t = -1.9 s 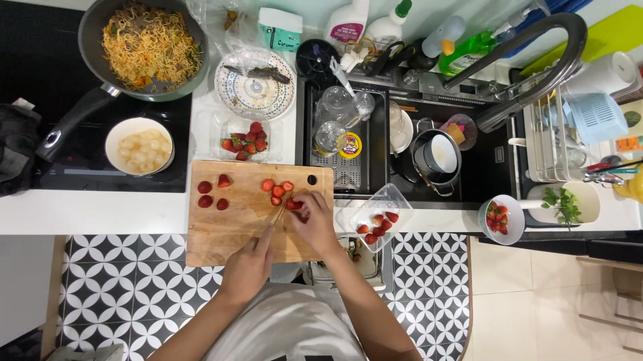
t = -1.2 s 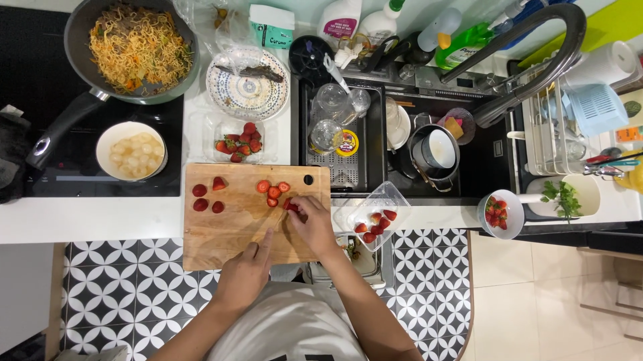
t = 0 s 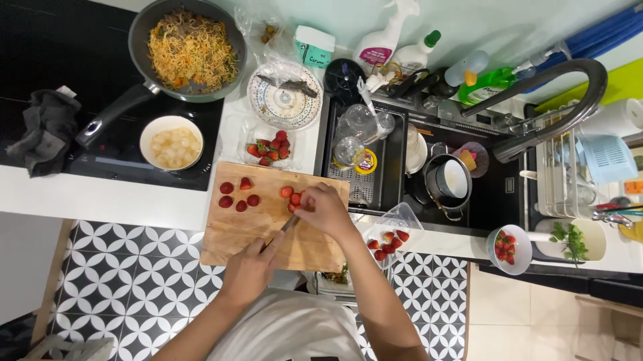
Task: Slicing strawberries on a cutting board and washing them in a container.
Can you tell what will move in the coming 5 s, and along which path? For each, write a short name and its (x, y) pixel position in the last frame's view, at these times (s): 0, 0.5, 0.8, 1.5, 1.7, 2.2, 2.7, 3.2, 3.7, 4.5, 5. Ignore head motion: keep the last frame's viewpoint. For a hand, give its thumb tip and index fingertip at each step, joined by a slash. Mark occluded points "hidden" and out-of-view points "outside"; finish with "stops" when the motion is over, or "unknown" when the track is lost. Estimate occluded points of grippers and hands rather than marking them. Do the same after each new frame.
small kitchen knife: (281, 231) (291, 236) (295, 235) (294, 238) (284, 238) (242, 237) (241, 232) (247, 240) (253, 236) (255, 231) (252, 244)
hulled whole strawberry: (402, 236) (403, 237) (404, 237) (385, 233) (333, 224) (292, 218) (261, 217) stops
left hand: (272, 261)/(280, 233) (279, 267)/(285, 239) (283, 262)/(289, 240) (286, 262)/(292, 239) (277, 262)/(280, 237) (240, 271)/(233, 243) (238, 269)/(233, 239) (243, 280)/(241, 244) (243, 276)/(242, 243) (247, 269)/(246, 238) (244, 287)/(242, 252)
right hand: (297, 212)/(306, 206) (392, 228)/(390, 224) (413, 241)/(410, 236) (387, 240)/(389, 230) (340, 229)/(339, 216) (291, 227)/(291, 214) (256, 223)/(259, 214) (256, 223)/(259, 218) (261, 221)/(262, 217) stops

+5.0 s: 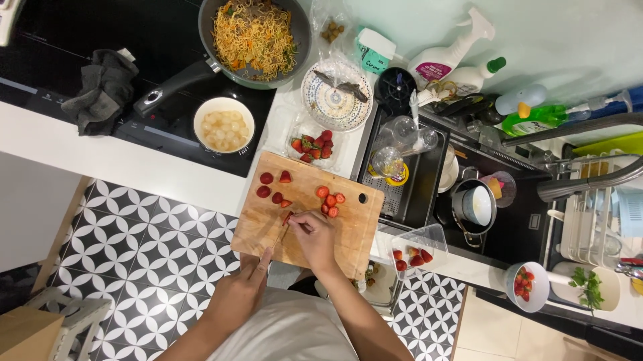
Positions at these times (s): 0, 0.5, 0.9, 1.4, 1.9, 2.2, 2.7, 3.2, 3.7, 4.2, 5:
small kitchen knife: (275, 242) (280, 229) (278, 239) (283, 226) (279, 230) (269, 242) (274, 239) (273, 231) (283, 219) (277, 230) (279, 234)
trimmed strawberry: (276, 198) (276, 198) (276, 198) (276, 198) (276, 198) (276, 198) (281, 194) (288, 209) stops
hulled whole strawberry: (287, 218) (287, 216) (287, 220) (291, 217) (287, 215) (284, 212) (271, 218) stops
left hand: (260, 282)/(265, 248) (270, 267)/(271, 236) (261, 280)/(268, 246) (271, 262)/(275, 232) (265, 269)/(270, 237) (248, 282)/(257, 250) (263, 271)/(270, 243) (263, 267)/(268, 234) (273, 253)/(277, 224) (262, 266)/(267, 236) (264, 275)/(270, 241)
right hand: (291, 221)/(293, 219) (291, 222)/(293, 220) (292, 221)/(295, 219) (292, 221)/(294, 218) (291, 220)/(293, 217) (287, 216)/(295, 200) (275, 196)/(279, 184) (289, 214)/(291, 209) (292, 215)/(294, 209) (291, 213)/(293, 209) (294, 216)/(297, 213)

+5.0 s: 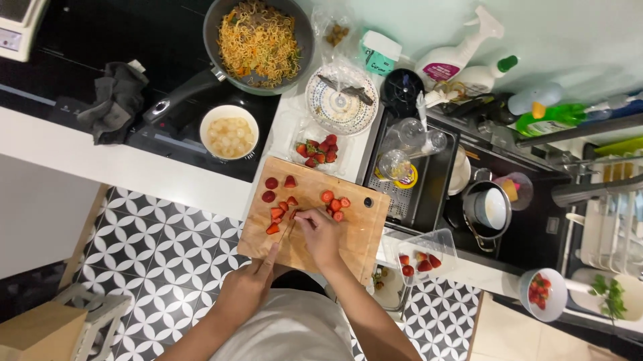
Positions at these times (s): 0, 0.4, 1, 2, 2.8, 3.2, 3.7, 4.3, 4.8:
small kitchen knife: (282, 236) (288, 228) (261, 254) (284, 217) (284, 218) (280, 228) (287, 214) (279, 244) (278, 218)
pointed strawberry piece: (290, 182) (290, 182) (292, 182) (296, 209) (295, 207) (295, 206) (297, 208) hidden hidden
round strawberry piece: (271, 183) (271, 183) (271, 183) (271, 183) (271, 183) (271, 183) (271, 183) (267, 180) (295, 207)
left hand: (268, 277)/(273, 243) (274, 265)/(283, 232) (260, 276)/(270, 247) (262, 253)/(279, 222) (265, 256)/(276, 225) (265, 261)/(272, 233) (270, 249)/(279, 222) (262, 265)/(275, 242) (258, 255)/(269, 225)
right hand: (297, 218)/(300, 216) (300, 221)/(303, 218) (283, 184)/(294, 172) (296, 213)/(299, 207) (296, 212)/(299, 208) (297, 211)/(299, 207) (297, 213)/(300, 210) (265, 181)/(271, 175) (292, 211)/(296, 204)

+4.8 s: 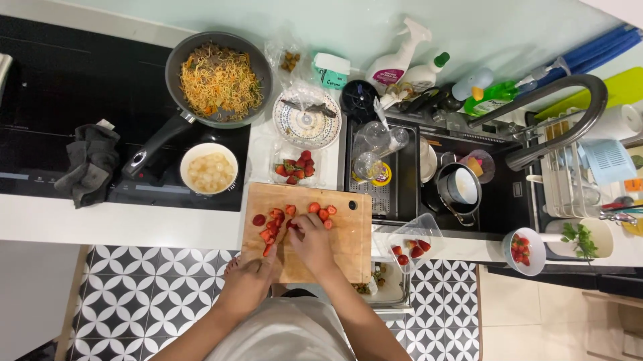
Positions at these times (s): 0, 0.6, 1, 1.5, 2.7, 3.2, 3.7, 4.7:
small kitchen knife: (278, 239) (280, 239) (281, 242) (276, 244) (280, 243) (273, 254) (277, 252) (281, 234)
round strawberry piece: (258, 220) (258, 220) (258, 220) (258, 220) (258, 220) (258, 220) (290, 213) (290, 226)
left hand: (268, 278)/(272, 247) (268, 276)/(274, 245) (270, 280)/(275, 248) (268, 280)/(269, 250) (271, 277)/(275, 247) (259, 291)/(262, 262) (274, 276)/(276, 246) (271, 274)/(275, 243)

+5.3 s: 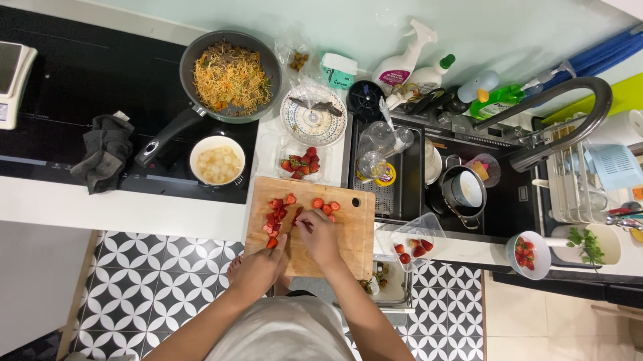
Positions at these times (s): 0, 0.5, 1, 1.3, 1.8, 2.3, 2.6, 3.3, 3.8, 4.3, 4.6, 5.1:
small kitchen knife: (286, 228) (283, 239) (286, 228) (285, 229) (284, 239) (286, 229) (288, 227) (269, 256) (263, 237) (306, 232) (308, 233) (307, 241)
strawberry slice: hidden hidden hidden hidden hidden hidden hidden hidden hidden (346, 227) (345, 229) (324, 234)
left hand: (277, 263)/(282, 235) (272, 275)/(276, 246) (279, 265)/(281, 236) (277, 263)/(280, 236) (274, 272)/(277, 242) (278, 261)/(282, 236) (281, 258)/(284, 231) (237, 276)/(261, 256) (244, 264)/(266, 232) (294, 255)/(297, 234) (296, 256)/(299, 236) (285, 271)/(301, 239)
right hand: (298, 223)/(299, 218) (298, 223)/(299, 219) (299, 221)/(301, 218) (299, 222)/(302, 218) (299, 221)/(301, 219) (299, 221)/(302, 218) (298, 221)/(301, 219) (325, 198)/(324, 190) (311, 225)/(314, 205) (331, 220)/(337, 206) (344, 228)/(355, 217) (321, 242)/(327, 230)

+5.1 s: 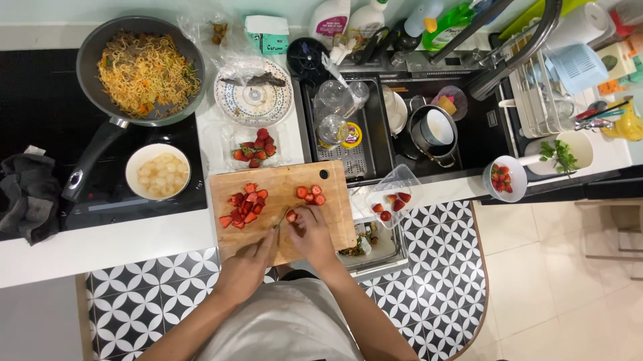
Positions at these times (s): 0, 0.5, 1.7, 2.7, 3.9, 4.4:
strawberry slice: (301, 192) (301, 192) (301, 192) (301, 192) (298, 217) (295, 216)

